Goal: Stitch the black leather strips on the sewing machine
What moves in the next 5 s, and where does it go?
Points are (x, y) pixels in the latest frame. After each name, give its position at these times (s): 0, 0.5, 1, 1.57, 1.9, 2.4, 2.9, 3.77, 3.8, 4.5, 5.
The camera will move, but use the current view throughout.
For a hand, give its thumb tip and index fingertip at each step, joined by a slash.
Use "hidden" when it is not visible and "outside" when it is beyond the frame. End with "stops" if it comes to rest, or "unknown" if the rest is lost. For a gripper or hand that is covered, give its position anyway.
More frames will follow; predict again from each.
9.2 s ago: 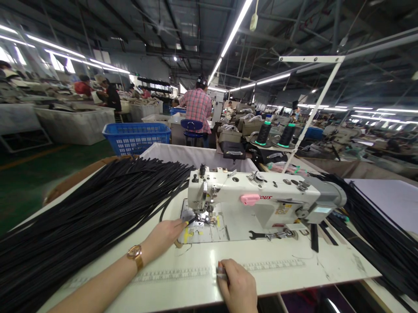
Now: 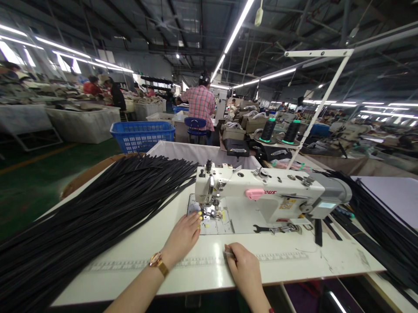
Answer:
black leather strip: (202, 214) (176, 195) (176, 195) (175, 196) (175, 196) (175, 196) (175, 196) (171, 197) (171, 197) (183, 186) (188, 187)
pink thread snips: (229, 253) (229, 254) (229, 254) (229, 254) (229, 253) (229, 253) (230, 254) (229, 253) (229, 253) (220, 238) (214, 228)
left hand: (198, 229)/(204, 219) (198, 229)/(204, 220) (198, 229)/(204, 219) (199, 228)/(204, 219) (198, 228)/(204, 219) (198, 228)/(204, 219) (197, 228)/(203, 218) (196, 226)/(200, 219) (195, 225)/(199, 218) (197, 197)/(197, 196) (187, 205)/(182, 207)

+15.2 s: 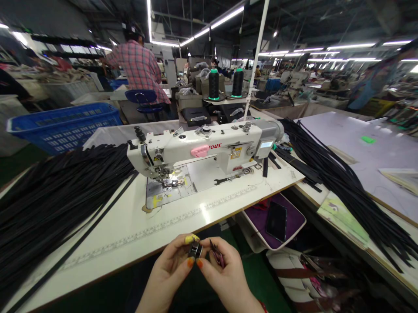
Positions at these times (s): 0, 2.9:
pink thread snips: (217, 255) (196, 204)
small metal seam guide: (195, 250) outside
left hand: (192, 259)/(190, 239) outside
right hand: (198, 258)/(200, 247) (176, 246)/(177, 251)

